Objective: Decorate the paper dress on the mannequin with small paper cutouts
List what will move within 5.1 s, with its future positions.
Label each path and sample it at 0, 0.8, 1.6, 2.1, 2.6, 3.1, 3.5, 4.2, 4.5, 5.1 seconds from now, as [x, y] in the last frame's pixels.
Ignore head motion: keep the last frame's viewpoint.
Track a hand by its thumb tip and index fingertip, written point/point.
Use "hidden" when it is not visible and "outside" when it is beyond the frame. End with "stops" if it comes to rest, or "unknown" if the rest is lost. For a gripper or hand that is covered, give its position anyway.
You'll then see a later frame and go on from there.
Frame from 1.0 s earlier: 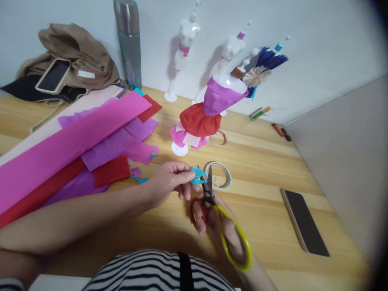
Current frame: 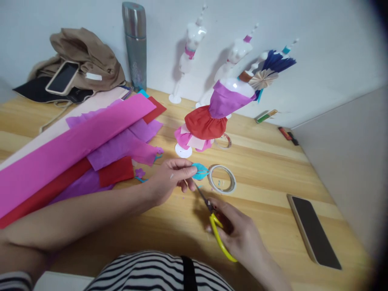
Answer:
scissors with red and yellow handles: [213, 216] [200, 211] stops
blue paper leaf cutout: [199, 171] [193, 153] [198, 162] [196, 163] [194, 164] [203, 166] [202, 164] [201, 164] [200, 164] [195, 155]
left hand: [206, 169]/[196, 177] [196, 151]/[190, 159] [201, 161]/[192, 168] [193, 176]/[193, 177] [198, 169]/[192, 173] [206, 165]/[196, 172] [203, 164]/[194, 170] [202, 163]/[198, 168] [203, 164]/[198, 168] [194, 155]/[192, 161]
right hand: [207, 219]/[204, 202] [208, 192]/[207, 201] [215, 161]/[212, 159] [184, 178]/[171, 183] [186, 181]/[181, 192] [211, 166]/[216, 171] [208, 168]/[213, 172] [204, 169]/[210, 174] [199, 168]/[209, 173] [218, 158]/[223, 164]

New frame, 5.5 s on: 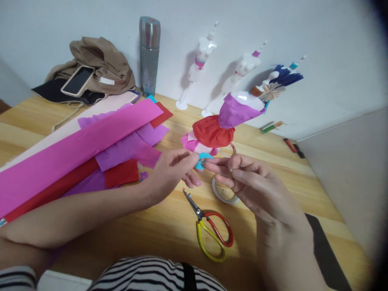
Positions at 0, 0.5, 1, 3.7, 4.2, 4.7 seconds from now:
blue paper leaf cutout: [203, 161] [202, 173] [201, 170] [196, 171] [196, 172] [201, 176]
left hand: [204, 156]/[202, 168] [212, 166]/[206, 171] [202, 176]/[195, 181] unknown
right hand: [227, 166]/[231, 173] [232, 178]/[237, 182] [229, 180]/[235, 185] [193, 185]/[177, 188] [195, 183]/[183, 188] [238, 168]/[234, 173]

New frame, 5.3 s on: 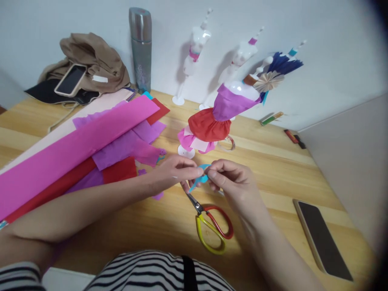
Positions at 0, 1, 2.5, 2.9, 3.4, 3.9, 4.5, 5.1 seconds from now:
scissors with red and yellow handles: [202, 213] [202, 214] [216, 210] [213, 210] [212, 211] [196, 218] [190, 219] [190, 219]
blue paper leaf cutout: [202, 175] [199, 172] [198, 182] [198, 182] [197, 182] [198, 175] [193, 167] [194, 169]
left hand: [209, 175]/[201, 182] [208, 178]/[198, 178] [198, 188]/[193, 189] [197, 188]/[192, 190] [197, 188]/[192, 189] [202, 183]/[193, 182] [195, 173]/[190, 173] [196, 173]/[189, 175]
right hand: [203, 171]/[209, 178] [213, 227]/[202, 205] [239, 218]/[195, 200] [228, 216]/[194, 203] [218, 220]/[196, 204] [201, 230]/[188, 203] [207, 178]/[202, 181] [203, 170]/[200, 170]

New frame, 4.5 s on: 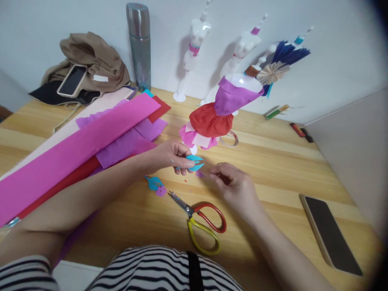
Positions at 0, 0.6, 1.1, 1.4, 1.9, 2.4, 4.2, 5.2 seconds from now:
blue paper leaf cutout: [195, 163] [196, 165] [196, 163] [196, 162] [194, 161] [201, 162] [198, 163] [195, 145]
small purple paper flower: [199, 175] [199, 175] [199, 175] [199, 175] [205, 172] [223, 155] [206, 178] [207, 211]
left hand: [198, 169]/[192, 170] [198, 169]/[191, 171] [199, 167]/[191, 168] [195, 165]/[190, 168] [196, 166]/[191, 168] [206, 168]/[197, 169] [200, 167]/[193, 169] [196, 149]/[189, 154]
right hand: [209, 174]/[205, 177] [205, 166]/[202, 166] [215, 160]/[213, 160] [201, 170]/[196, 172] [203, 168]/[208, 171] [219, 157]/[220, 151] [199, 176]/[206, 178] [204, 159]/[206, 157]

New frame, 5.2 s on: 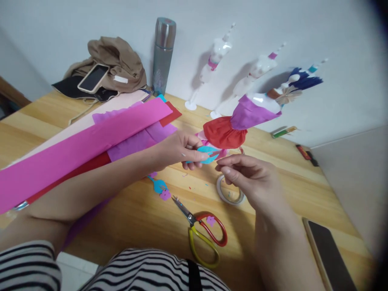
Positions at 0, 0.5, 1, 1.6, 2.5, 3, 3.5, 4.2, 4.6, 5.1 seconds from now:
blue paper leaf cutout: [209, 154] [203, 170] [207, 169] [218, 167] [217, 171] stops
left hand: [209, 158]/[202, 162] [202, 178]/[192, 177] [208, 178]/[196, 176] [223, 174]/[214, 174] [219, 178]/[209, 177] [220, 179]/[209, 178] [218, 179]/[210, 179] [220, 184]/[212, 180] [219, 187]/[214, 179] [215, 179]/[213, 178]
right hand: [217, 169]/[219, 167] [199, 182]/[186, 179] [211, 178]/[209, 190] [222, 166]/[226, 169] [220, 177]/[225, 172] [214, 179]/[226, 172] [216, 176]/[224, 175] [219, 175]/[228, 178] [221, 174]/[228, 179] [214, 174]/[225, 179]

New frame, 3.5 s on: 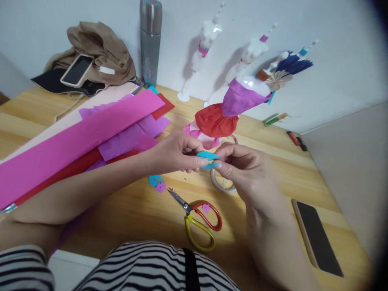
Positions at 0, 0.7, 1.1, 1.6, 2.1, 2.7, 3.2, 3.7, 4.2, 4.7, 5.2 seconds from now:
blue paper leaf cutout: [208, 160] [209, 159] [210, 159] [208, 159] [207, 159] [204, 160] [202, 156] [201, 158] [196, 149] [198, 155] [198, 156]
left hand: [210, 167]/[201, 167] [211, 171]/[203, 168] [210, 174]/[205, 167] [206, 167]/[205, 166] [207, 166]/[202, 167] [204, 163]/[198, 165] [203, 158]/[192, 160] [202, 162]/[196, 162] [200, 152]/[193, 153] [199, 161]/[194, 161] [186, 116]/[179, 135]
right hand: [207, 164]/[214, 162] [209, 163]/[218, 165] [212, 162]/[218, 166] [204, 162]/[216, 166] [202, 162]/[215, 166] [204, 165]/[210, 164] [216, 155]/[214, 147] [204, 160]/[206, 161] [202, 155]/[204, 142] [199, 157]/[205, 163] [204, 156]/[208, 165]

